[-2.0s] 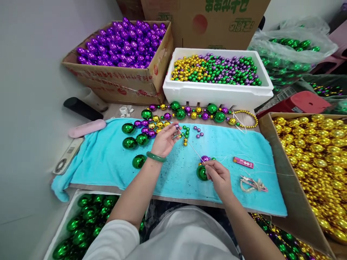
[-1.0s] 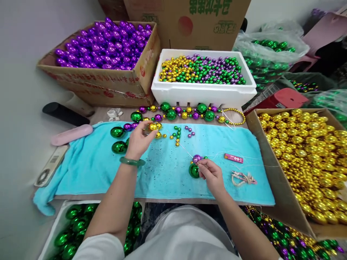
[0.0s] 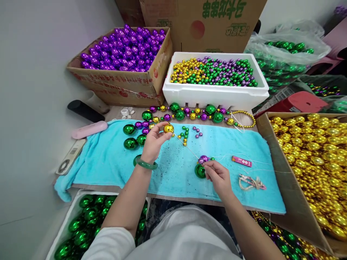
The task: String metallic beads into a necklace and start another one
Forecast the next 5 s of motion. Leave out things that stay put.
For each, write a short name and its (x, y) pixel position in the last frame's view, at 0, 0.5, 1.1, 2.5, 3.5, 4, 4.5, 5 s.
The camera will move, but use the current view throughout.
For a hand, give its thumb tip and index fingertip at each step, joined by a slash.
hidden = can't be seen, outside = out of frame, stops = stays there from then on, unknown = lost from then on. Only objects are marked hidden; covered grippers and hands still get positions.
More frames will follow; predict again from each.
beading needle: (196, 155) (195, 155) (194, 155) (191, 157) (195, 158) (201, 153) (201, 147) (192, 144)
small purple bead: (201, 161) (200, 160) (204, 162) (202, 164) (201, 163) (206, 159) (209, 158) (206, 159)
large gold bead: (169, 129) (174, 136) (177, 141) (176, 149) (183, 148) (200, 150) (202, 150) (198, 151)
left hand: (172, 134)/(167, 123) (170, 132)/(170, 125) (173, 140)/(176, 129) (170, 150)/(176, 140) (185, 155)/(185, 141) (181, 127)/(184, 126) (182, 124)/(184, 121) (177, 128)/(177, 125)
right hand: (205, 166)/(203, 168) (204, 165)/(202, 166) (206, 165)/(205, 167) (204, 166)/(203, 168) (203, 165)/(203, 167) (209, 160)/(209, 162) (211, 160)/(211, 163) (208, 161)/(208, 164)

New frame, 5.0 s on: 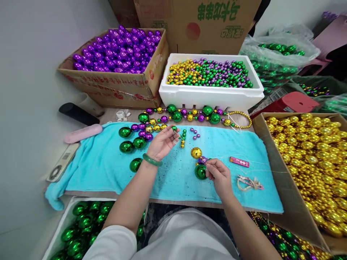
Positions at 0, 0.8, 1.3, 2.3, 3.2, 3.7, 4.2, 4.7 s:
beading needle: (190, 146) (177, 143) (168, 143) (134, 138) (172, 140) (189, 153) (213, 142) (188, 150)
partly strung bead strand: (201, 171) (201, 171) (188, 159) (185, 160) (216, 147) (211, 144) stops
small purple bead: (204, 160) (196, 160) (184, 151) (203, 145) stops
large gold bead: (196, 153) (189, 154) (179, 148) (197, 148) stops
small green bead: (175, 129) (183, 149) (175, 146) (165, 153) (192, 153) stops
large purple bead: hidden hidden hidden hidden hidden (148, 136) (148, 136) (155, 131)
left hand: (174, 130)/(174, 127) (183, 142)/(184, 143) (165, 139)/(173, 137) (159, 141)/(161, 143) (180, 141)/(180, 143) (187, 157)/(190, 161) (166, 143)/(169, 137) (159, 134)/(160, 128)
right hand: (206, 163)/(207, 166) (197, 162)/(198, 161) (188, 153)/(186, 149) (214, 162)/(210, 156) (246, 147)/(243, 146) (190, 157)/(185, 156) (200, 156)/(201, 157) (190, 164)/(190, 163)

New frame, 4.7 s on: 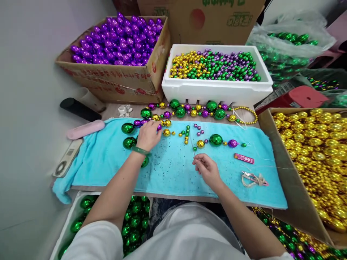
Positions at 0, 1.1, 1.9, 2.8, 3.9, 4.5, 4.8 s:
beading needle: (192, 146) (191, 152) (188, 152) (190, 153) (191, 154) (195, 147) (193, 145)
large purple bead: (159, 127) (165, 127) (172, 136) (177, 145) (176, 146) (199, 152) (199, 152)
left hand: (162, 130)/(163, 123) (161, 125)/(165, 124) (168, 135)/(173, 129) (176, 151)/(178, 133) (175, 150)/(177, 137) (184, 143)/(185, 141) (187, 144)/(189, 142)
right hand: (195, 160)/(194, 160) (198, 160)/(196, 161) (197, 161)/(196, 163) (198, 159)/(196, 159) (200, 160)/(199, 160) (203, 158)/(203, 159) (203, 158)/(202, 160)

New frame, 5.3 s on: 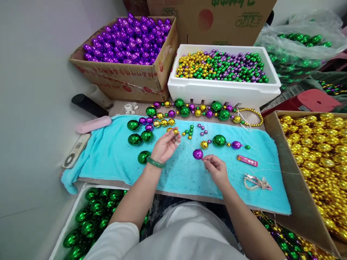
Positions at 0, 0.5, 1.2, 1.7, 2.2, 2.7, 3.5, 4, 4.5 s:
beading needle: (191, 147) (189, 147) (192, 143) (193, 147) (183, 153) (182, 154) (187, 155) (186, 155) (184, 155)
large purple bead: (198, 154) (196, 155) (198, 150) (197, 152) (192, 159) (192, 161) (194, 159) (193, 159) (190, 160)
small gold bead: (176, 131) (172, 131) (194, 145) (193, 146) (185, 154) (186, 155) (189, 155) (188, 155) (186, 155)
large green bead: (144, 157) (144, 157) (144, 157) (147, 159) (157, 142) (156, 140) (174, 149) (172, 150) (171, 148)
left hand: (174, 132)/(176, 128) (170, 132)/(172, 130) (187, 140)/(186, 138) (153, 162)/(149, 154) (153, 136)/(161, 137) (152, 133)/(162, 135) (172, 154)/(176, 138) (170, 154)/(176, 138) (166, 152)/(173, 137)
right hand: (204, 161)/(203, 162) (202, 161)/(201, 163) (202, 157)/(202, 159) (200, 158)/(201, 160) (198, 166)/(198, 168) (198, 167)/(198, 169) (198, 163)/(198, 165) (198, 163)/(197, 164) (194, 163)/(195, 165)

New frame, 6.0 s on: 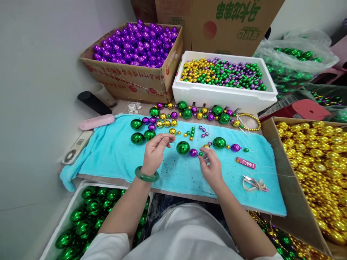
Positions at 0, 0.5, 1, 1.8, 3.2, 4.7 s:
beading needle: (168, 142) (175, 149) (113, 183) (175, 161) (183, 145) (188, 145)
partly strung bead strand: (219, 143) (213, 147) (211, 150) stops
large green bead: (183, 148) (183, 155) (185, 146) (185, 149) stops
small purple bead: hidden hidden (200, 127) (200, 127) (168, 126) (197, 155)
left hand: (168, 138)/(174, 137) (163, 145)/(168, 138) (187, 151)/(185, 139) (195, 127)/(197, 125) (165, 124)/(169, 122) (171, 130)/(171, 125)
right hand: (199, 156)/(197, 151) (186, 155)/(181, 157) (167, 175)/(158, 172) (190, 178)/(186, 178) (198, 163)/(196, 165) (199, 158)/(199, 160)

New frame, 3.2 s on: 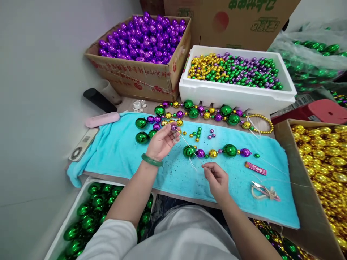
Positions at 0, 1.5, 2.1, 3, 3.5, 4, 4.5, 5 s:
beading needle: (189, 147) (194, 148) (190, 152) (196, 153) stops
small purple bead: (174, 127) (204, 159) (199, 162) (202, 160) stops
large gold bead: hidden (177, 130) (171, 126) (184, 143) (185, 146) (185, 144) stops
left hand: (171, 125)/(176, 123) (177, 131)/(177, 126) (168, 128)/(168, 125) (191, 151)/(186, 136) (191, 156)/(186, 139) (190, 153)/(186, 137) stops

